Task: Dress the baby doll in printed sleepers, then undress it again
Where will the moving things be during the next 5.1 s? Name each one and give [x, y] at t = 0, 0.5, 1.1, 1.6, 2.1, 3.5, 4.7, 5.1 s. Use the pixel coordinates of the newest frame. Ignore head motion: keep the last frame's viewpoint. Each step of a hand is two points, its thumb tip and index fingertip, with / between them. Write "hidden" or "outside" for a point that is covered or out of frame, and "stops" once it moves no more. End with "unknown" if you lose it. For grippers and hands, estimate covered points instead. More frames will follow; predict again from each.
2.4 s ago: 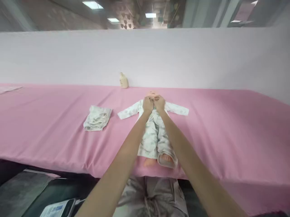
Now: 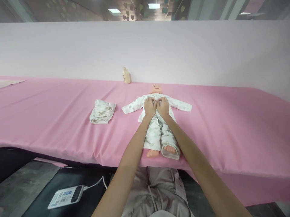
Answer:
white printed baby shirt: [157, 104] [157, 103] [157, 100] [157, 101] [158, 102] [176, 107] [185, 113] [185, 113]
white printed baby pants: [160, 133] [160, 133] [160, 133] [160, 133] [160, 133] [160, 133] [163, 137] [161, 140]
left hand: [155, 100]/[155, 102] [156, 101]/[157, 102] [153, 104]/[157, 102] [157, 109]/[157, 107] [157, 109]/[157, 110] [128, 104]/[126, 99] [157, 135]/[154, 126] [158, 141]/[154, 137]
right hand: [158, 101]/[158, 102] [158, 101]/[157, 103] [155, 108]/[153, 103] [160, 109]/[159, 109] [159, 110]/[158, 109] [197, 107]/[195, 104] [170, 129]/[170, 125] [166, 155]/[172, 138]

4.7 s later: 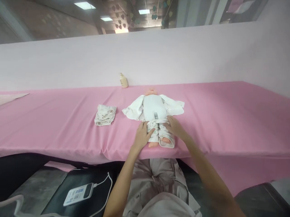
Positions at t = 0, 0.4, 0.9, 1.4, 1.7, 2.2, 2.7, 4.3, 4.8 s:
white printed baby pants: [159, 131] [158, 134] [159, 148] outside [162, 185] [163, 160] [162, 140] [151, 178] [144, 159]
left hand: [153, 129]/[151, 122] [154, 134]/[151, 131] [153, 149]/[151, 156] outside [135, 160]/[140, 156] [130, 160]/[129, 159] [153, 139]/[148, 134] unknown
right hand: [164, 123]/[164, 121] [162, 145]/[166, 131] [172, 154]/[173, 160] [197, 207]/[184, 207] [184, 171]/[191, 175] [193, 157]/[207, 163] [172, 137]/[175, 134] [165, 203]/[158, 188] [163, 189]/[155, 184]

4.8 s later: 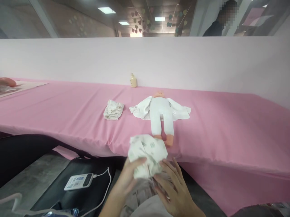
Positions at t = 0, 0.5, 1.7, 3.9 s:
white printed baby pants: [147, 156] [122, 95] [122, 98] [122, 98]
left hand: [142, 155]/[145, 149] [114, 89]/[112, 88] [145, 109]/[141, 105] [156, 110]/[154, 107]
right hand: [163, 185]/[156, 178] [176, 172]/[170, 170] [147, 107]/[147, 100] [149, 105]/[149, 100]

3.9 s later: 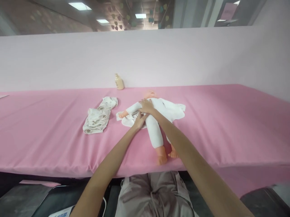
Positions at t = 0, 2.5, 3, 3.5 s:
baby doll with white cloth body: [156, 115] [126, 91] [125, 95] [129, 97]
white printed baby shirt: [172, 110] [161, 113] stops
right hand: [140, 108]/[139, 103] [131, 92]/[129, 94] [131, 95]/[129, 97] [145, 102]/[145, 104]

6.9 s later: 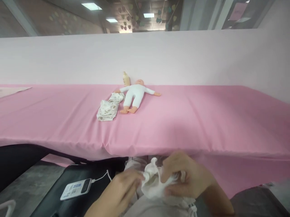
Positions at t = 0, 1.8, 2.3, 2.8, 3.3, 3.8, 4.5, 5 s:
white printed baby shirt: [158, 185] [166, 193] [156, 166] [163, 195] [157, 172] [167, 154] [160, 159] [157, 167]
left hand: [140, 181]/[145, 182] [135, 194]/[135, 203] [122, 159]/[129, 158] [137, 185]/[150, 181] [143, 200]/[135, 203] [148, 142]/[153, 138] [153, 145]/[148, 153] [153, 153]/[146, 136]
right hand: [165, 196]/[165, 189] [196, 198]/[195, 201] [199, 173]/[185, 167] outside [197, 161]/[201, 173] [178, 138]/[179, 144] [167, 142]/[166, 143] [169, 154]/[168, 142]

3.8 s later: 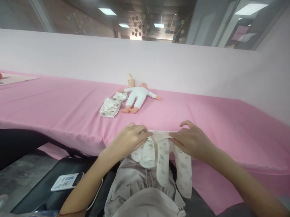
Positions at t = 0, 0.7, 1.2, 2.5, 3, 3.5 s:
white printed baby shirt: [162, 151] [155, 156] [151, 162] [147, 175] [125, 198] [153, 169]
left hand: [147, 137]/[151, 136] [150, 143]/[145, 149] [150, 148]/[145, 133] [135, 160]/[135, 156] unknown
right hand: [174, 136]/[174, 143] [163, 140]/[162, 142] [164, 150]/[165, 140] [177, 185]/[168, 182] outside/[145, 192] [152, 166]/[151, 166]

